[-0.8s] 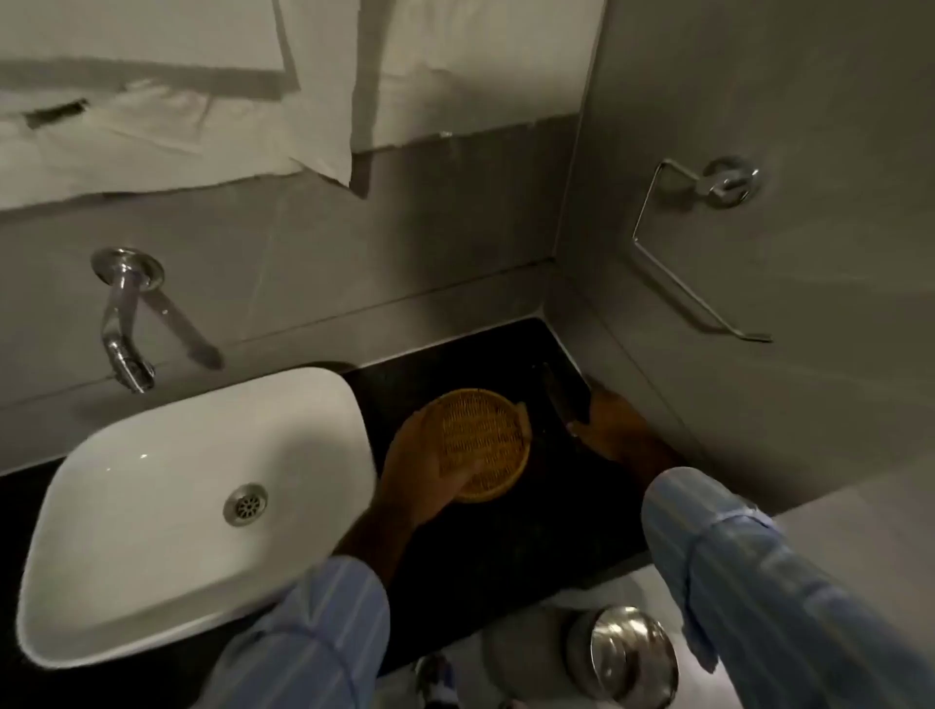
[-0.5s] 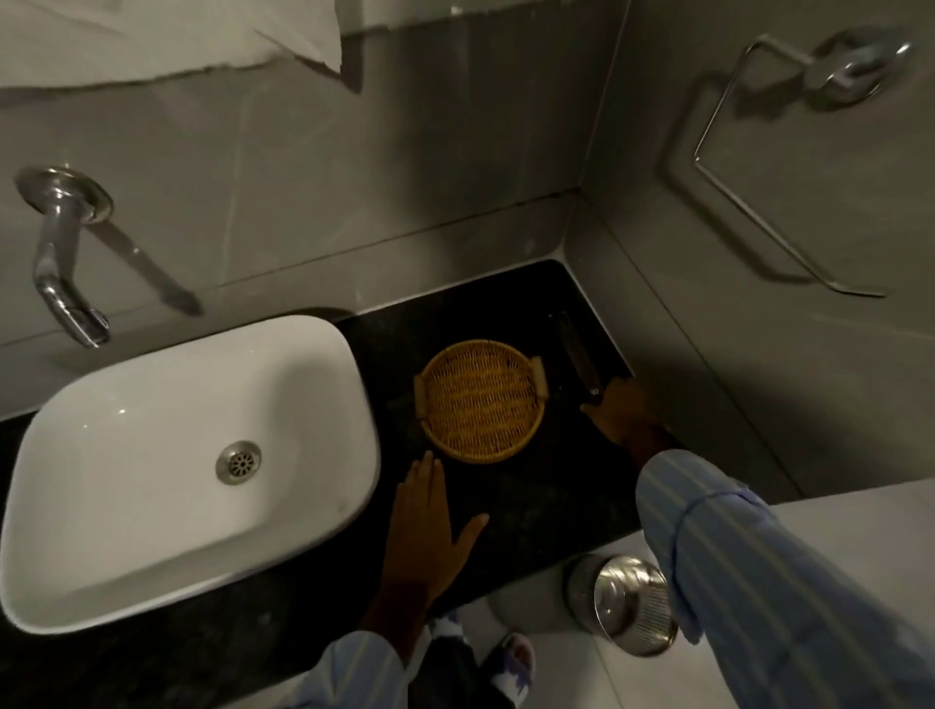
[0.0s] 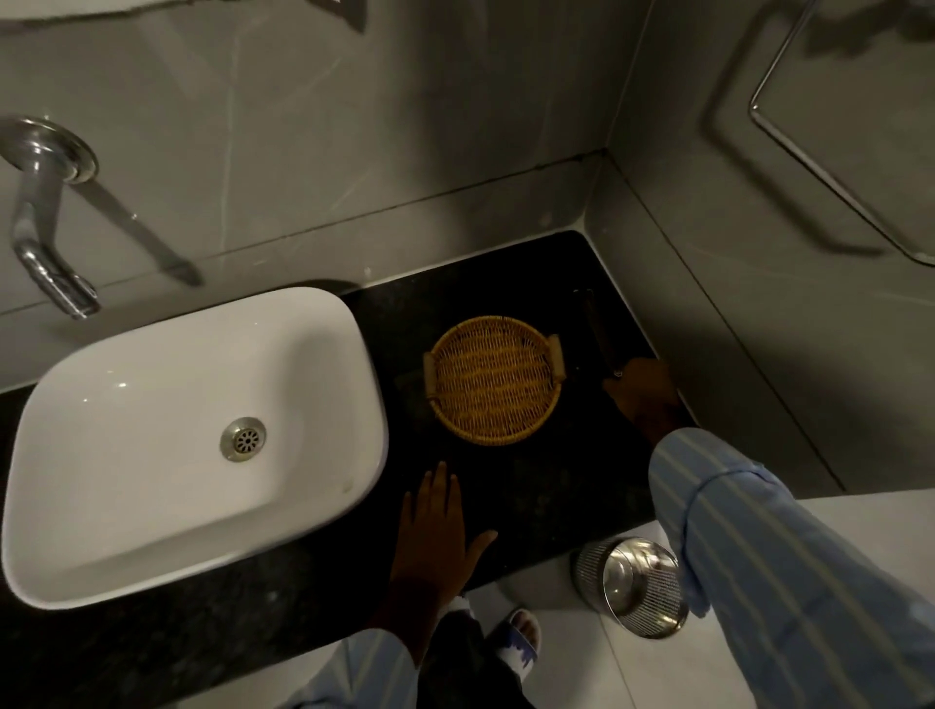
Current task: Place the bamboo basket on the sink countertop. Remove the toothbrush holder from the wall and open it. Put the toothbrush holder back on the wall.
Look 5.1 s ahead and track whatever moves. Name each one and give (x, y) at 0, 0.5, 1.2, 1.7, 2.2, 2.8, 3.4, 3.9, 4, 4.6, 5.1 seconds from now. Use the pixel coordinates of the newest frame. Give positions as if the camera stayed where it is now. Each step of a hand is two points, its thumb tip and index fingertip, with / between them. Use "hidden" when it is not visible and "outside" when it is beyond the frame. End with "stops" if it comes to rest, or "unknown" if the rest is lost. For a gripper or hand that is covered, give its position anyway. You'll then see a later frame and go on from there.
long dark brown box: (600, 333) (581, 288) (579, 147) (600, 109) (585, 118) (582, 86) outside outside outside outside (680, 151)
white toothbrush: hidden hidden hidden hidden hidden hidden hidden (548, 130) (560, 141) (562, 165) (542, 236)
small red and blue toothpaste tube: hidden hidden hidden hidden hidden hidden hidden hidden hidden (511, 210) (525, 283)
left hand: (494, 528)/(451, 475) (496, 443)/(445, 376) (499, 32)/(509, 28) outside outside (458, 44)/(473, 13) (497, 102)/(528, 96) (576, 141)/(557, 133) (587, 151)/(558, 142) (533, 238)/(518, 226) (555, 303)/(544, 302)
right hand: (609, 382)/(622, 388) (620, 366)/(637, 364) (696, 268)/(705, 235) (749, 209)/(759, 158) (700, 216)/(719, 153) (648, 48)/(618, 58) outside outside outside outside (813, 170)/(779, 187)

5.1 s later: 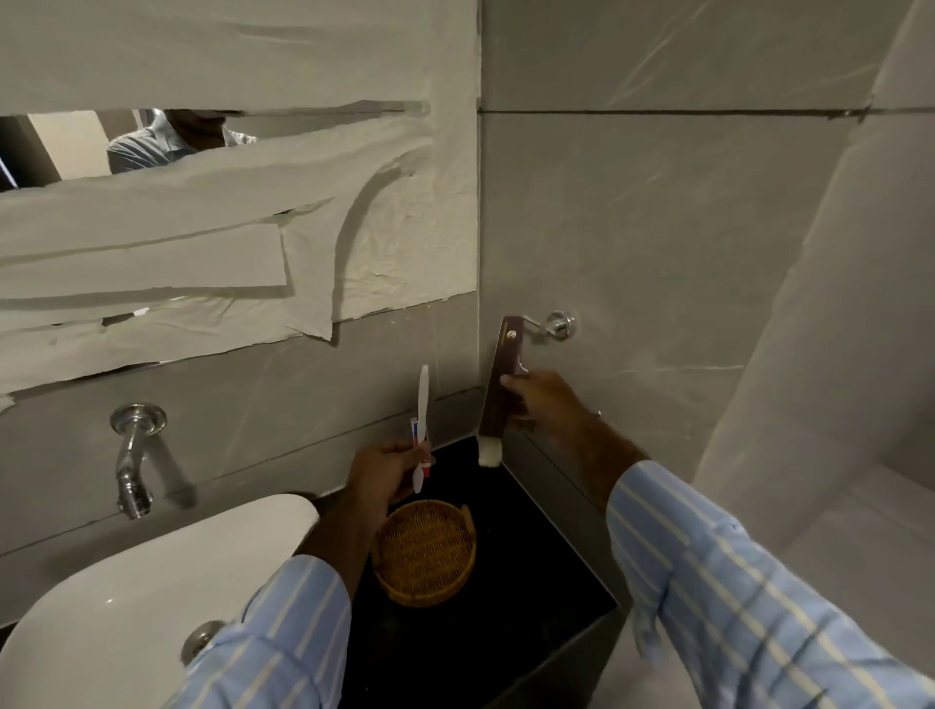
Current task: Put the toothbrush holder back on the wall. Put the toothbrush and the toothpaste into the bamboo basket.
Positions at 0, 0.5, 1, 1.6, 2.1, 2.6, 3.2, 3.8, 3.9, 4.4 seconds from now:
long dark brown box: (501, 383) (562, 593) outside outside outside outside outside hidden hidden hidden
white toothbrush: (422, 424) (524, 564) (610, 694) outside (637, 664) (608, 581) (431, 508) (400, 508) (400, 508) (401, 518)
small red and blue toothpaste tube: (418, 446) (521, 586) outside outside (628, 688) (583, 602) (493, 505) (428, 499) (426, 504) (428, 519)
left hand: (432, 452)/(430, 455) (529, 586)/(526, 593) outside outside (631, 684)/(624, 686) (586, 592)/(580, 589) (426, 487)/(440, 480) (397, 490)/(391, 480) (396, 492)/(391, 483) (398, 503)/(393, 483)
right hand: (506, 388)/(501, 394) (578, 579)/(567, 584) outside outside (657, 682)/(644, 683) (604, 590)/(596, 590) (491, 509)/(487, 503) (426, 495)/(428, 504) (426, 498)/(430, 510) (432, 513)/(439, 521)

